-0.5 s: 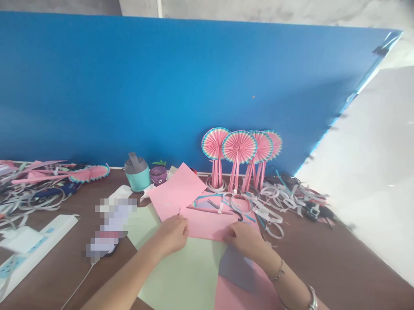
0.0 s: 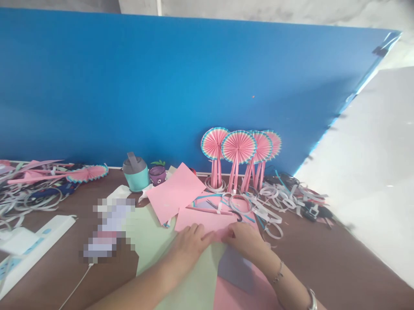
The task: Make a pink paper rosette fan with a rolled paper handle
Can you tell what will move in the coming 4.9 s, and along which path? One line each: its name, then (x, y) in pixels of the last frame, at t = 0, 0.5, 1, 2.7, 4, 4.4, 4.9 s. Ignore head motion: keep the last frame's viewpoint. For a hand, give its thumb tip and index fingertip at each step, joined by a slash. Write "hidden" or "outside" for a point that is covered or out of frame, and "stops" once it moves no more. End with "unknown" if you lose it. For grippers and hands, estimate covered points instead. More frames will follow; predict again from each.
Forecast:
left hand: (196, 240)/(211, 233) (203, 260)/(207, 238) (206, 262)/(206, 236) (183, 245)/(183, 253) (191, 228)/(195, 231) (192, 227)/(194, 233) (188, 246)/(193, 237)
right hand: (229, 238)/(232, 243) (229, 238)/(232, 245) (228, 238)/(234, 244) (231, 243)/(226, 245) (223, 231)/(218, 237) (221, 228)/(220, 234) (219, 244)/(214, 244)

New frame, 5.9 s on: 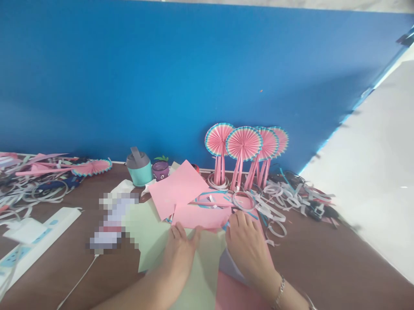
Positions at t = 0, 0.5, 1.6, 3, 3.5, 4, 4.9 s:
left hand: (181, 243)/(197, 227) (184, 240)/(195, 226) (188, 229)/(192, 235) (188, 225)/(194, 228) (196, 244)/(206, 233) (203, 245)/(205, 227) (202, 247)/(205, 227)
right hand: (237, 229)/(232, 228) (212, 236)/(201, 229) (222, 228)/(219, 234) (221, 221)/(225, 227) (220, 223)/(225, 231) (237, 219)/(234, 217) (238, 232)/(234, 235)

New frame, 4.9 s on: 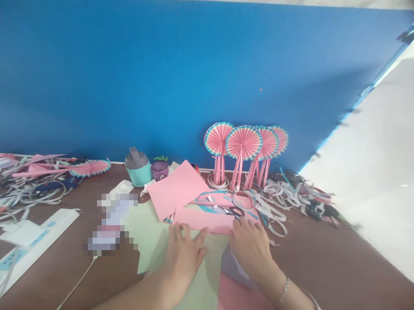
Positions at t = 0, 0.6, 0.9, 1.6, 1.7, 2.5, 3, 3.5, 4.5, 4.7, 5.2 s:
small pink folded paper: (204, 220) (203, 223) (203, 223) (202, 222) (200, 222) (201, 223) (201, 222) (196, 222) (193, 213) (189, 199) (192, 198)
left hand: (202, 247)/(205, 228) (191, 233)/(194, 239) (189, 229)/(195, 238) (190, 238)/(196, 237) (189, 242)/(196, 234) (183, 245)/(195, 229) (179, 244)/(194, 229) (178, 240)/(191, 227) (202, 219)/(202, 231) (196, 214)/(194, 216) (195, 210)/(190, 213)
right hand: (238, 232)/(234, 235) (215, 231)/(215, 238) (215, 228)/(213, 234) (214, 231)/(212, 236) (213, 234)/(209, 236) (222, 241)/(214, 236) (234, 239)/(227, 241) (219, 230)/(218, 236) (214, 232)/(206, 232) (226, 218)/(221, 217) (239, 216)/(234, 213)

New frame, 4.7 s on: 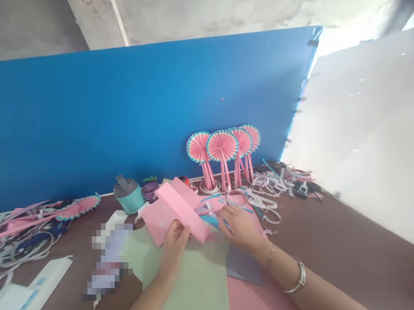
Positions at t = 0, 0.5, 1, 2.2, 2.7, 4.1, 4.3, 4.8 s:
small pink folded paper: (183, 212) (185, 210) (181, 220) (198, 236) stops
left hand: (192, 225)/(191, 227) (190, 221)/(187, 225) (198, 228)/(200, 226) (194, 243)/(201, 250) (193, 238)/(199, 246) (195, 260)/(203, 239) (189, 264)/(193, 252) (177, 267)/(179, 268)
right hand: (222, 220)/(218, 221) (235, 215)/(231, 214) (210, 236)/(206, 239) (220, 237)/(216, 243) (221, 231)/(221, 241) (222, 240)/(215, 237) (220, 246)/(213, 246) (225, 246)/(218, 249)

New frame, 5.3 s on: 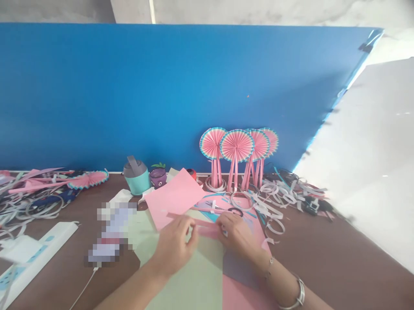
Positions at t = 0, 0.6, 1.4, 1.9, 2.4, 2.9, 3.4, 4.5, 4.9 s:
small pink folded paper: (201, 226) (187, 211) (187, 207) (187, 206) (173, 195) (182, 202) stops
black-handled scissors: (230, 211) (230, 212) (229, 210) (217, 226) (213, 236) (210, 239) stops
left hand: (192, 227)/(193, 236) (198, 218)/(199, 224) (196, 216)/(196, 215) (202, 222)/(199, 217) (182, 204)/(176, 200) (188, 211)/(185, 205) stops
right hand: (224, 225)/(219, 229) (236, 217)/(229, 213) (224, 207)/(221, 204) (205, 233)/(210, 223) (204, 248)/(205, 242) (203, 252)/(203, 250) stops

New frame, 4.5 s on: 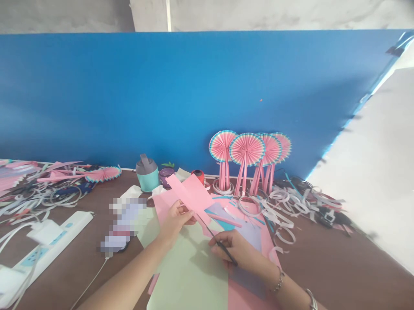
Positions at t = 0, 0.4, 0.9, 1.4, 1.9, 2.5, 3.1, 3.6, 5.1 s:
small pink folded paper: (190, 202) (190, 202) (192, 204) (193, 205) (194, 205) (195, 208) (197, 209) (198, 210) (200, 213)
left hand: (196, 211)/(192, 205) (197, 211)/(193, 207) (199, 213)/(196, 209) (202, 216)/(198, 211) (197, 209)/(196, 213) (198, 212)/(195, 211) (201, 214)/(199, 213) (198, 210)/(195, 217) (199, 210)/(194, 218)

